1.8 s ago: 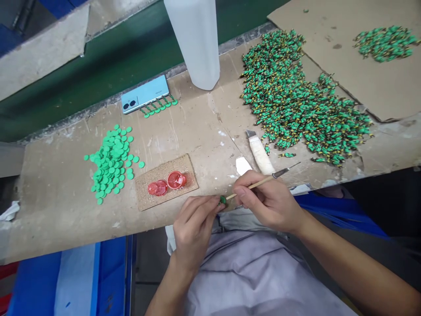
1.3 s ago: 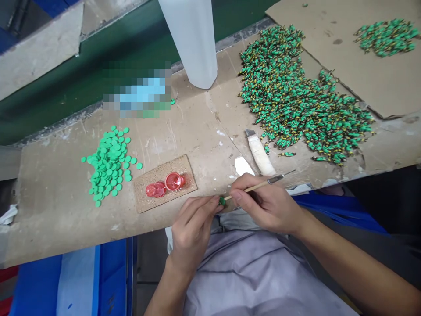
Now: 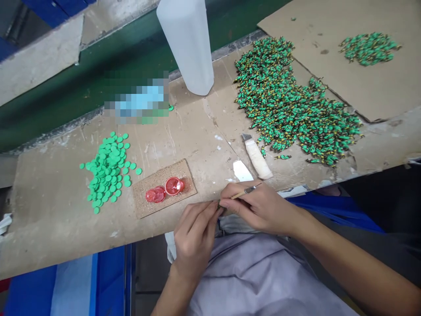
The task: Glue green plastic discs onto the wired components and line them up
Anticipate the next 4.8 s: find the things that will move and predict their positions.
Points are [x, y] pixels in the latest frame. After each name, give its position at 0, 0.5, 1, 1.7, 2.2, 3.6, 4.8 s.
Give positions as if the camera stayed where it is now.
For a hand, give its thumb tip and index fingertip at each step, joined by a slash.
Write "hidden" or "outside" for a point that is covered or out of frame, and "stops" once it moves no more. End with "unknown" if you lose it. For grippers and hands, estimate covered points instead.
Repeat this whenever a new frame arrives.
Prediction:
thin wooden-handled brush: [241, 194] [230, 200] [238, 183] [234, 189] [233, 190] [235, 186] [229, 198]
right hand: [222, 201]/[224, 212] [214, 203]/[220, 213] [226, 192]/[228, 205] [218, 201]/[225, 215] [217, 202]/[226, 214] [219, 197]/[226, 210] [213, 207]/[221, 213]

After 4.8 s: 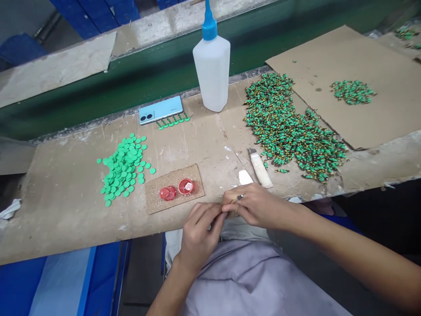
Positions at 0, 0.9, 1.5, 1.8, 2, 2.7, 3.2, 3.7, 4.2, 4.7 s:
thin wooden-handled brush: [236, 200] [240, 193] [243, 198] [243, 197] [241, 197] [243, 200] [236, 200] [241, 195] [238, 203] [250, 184]
right hand: [222, 206]/[227, 214] [227, 201]/[233, 215] [228, 204]/[230, 216] [228, 205]/[231, 216] [226, 204]/[231, 214] [226, 207]/[230, 215] [224, 205]/[229, 214] [226, 204]/[233, 216] [224, 207]/[228, 215] [237, 189]/[239, 202]

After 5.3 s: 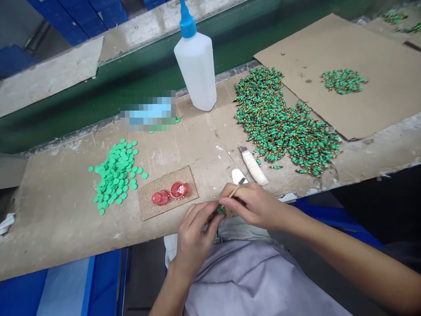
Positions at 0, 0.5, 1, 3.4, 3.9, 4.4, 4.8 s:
thin wooden-handled brush: [235, 190] [231, 198] [221, 205] hidden hidden hidden [216, 171]
right hand: [222, 201]/[226, 212] [218, 207]/[222, 215] [212, 211]/[221, 214] unknown

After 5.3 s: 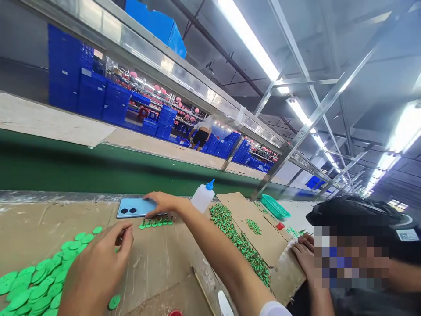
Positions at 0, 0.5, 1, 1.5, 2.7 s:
light blue smartphone: [140, 207] [151, 186] [155, 242] [151, 252] [146, 206]
left hand: [127, 232]/[132, 230] [119, 224]/[107, 210] [134, 225]/[145, 219] [134, 232]/[146, 221] [101, 231]/[102, 225]
right hand: [145, 220]/[142, 200] [149, 196]/[142, 185] [170, 223]/[153, 233] [168, 224]/[147, 235] [149, 212]/[144, 202]

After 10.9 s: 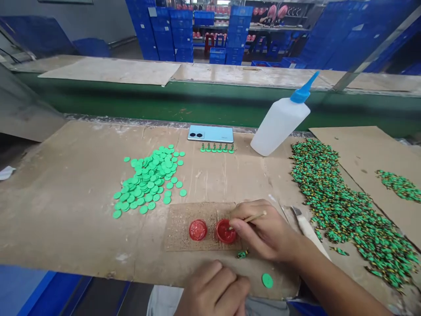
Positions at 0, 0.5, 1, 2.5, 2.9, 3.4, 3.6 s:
thin wooden-handled brush: [247, 219] [244, 220] [269, 210] [355, 284] [285, 248] [287, 252] [289, 262]
left hand: [227, 285]/[246, 289] [235, 287]/[249, 285] [239, 286]/[254, 289] [265, 285]/[268, 284] stops
right hand: [234, 222]/[233, 233] [231, 222]/[232, 233] [256, 211]/[255, 226] [328, 268]/[315, 273] [271, 242]/[264, 249] [272, 245]/[265, 247] [273, 255]/[266, 256]

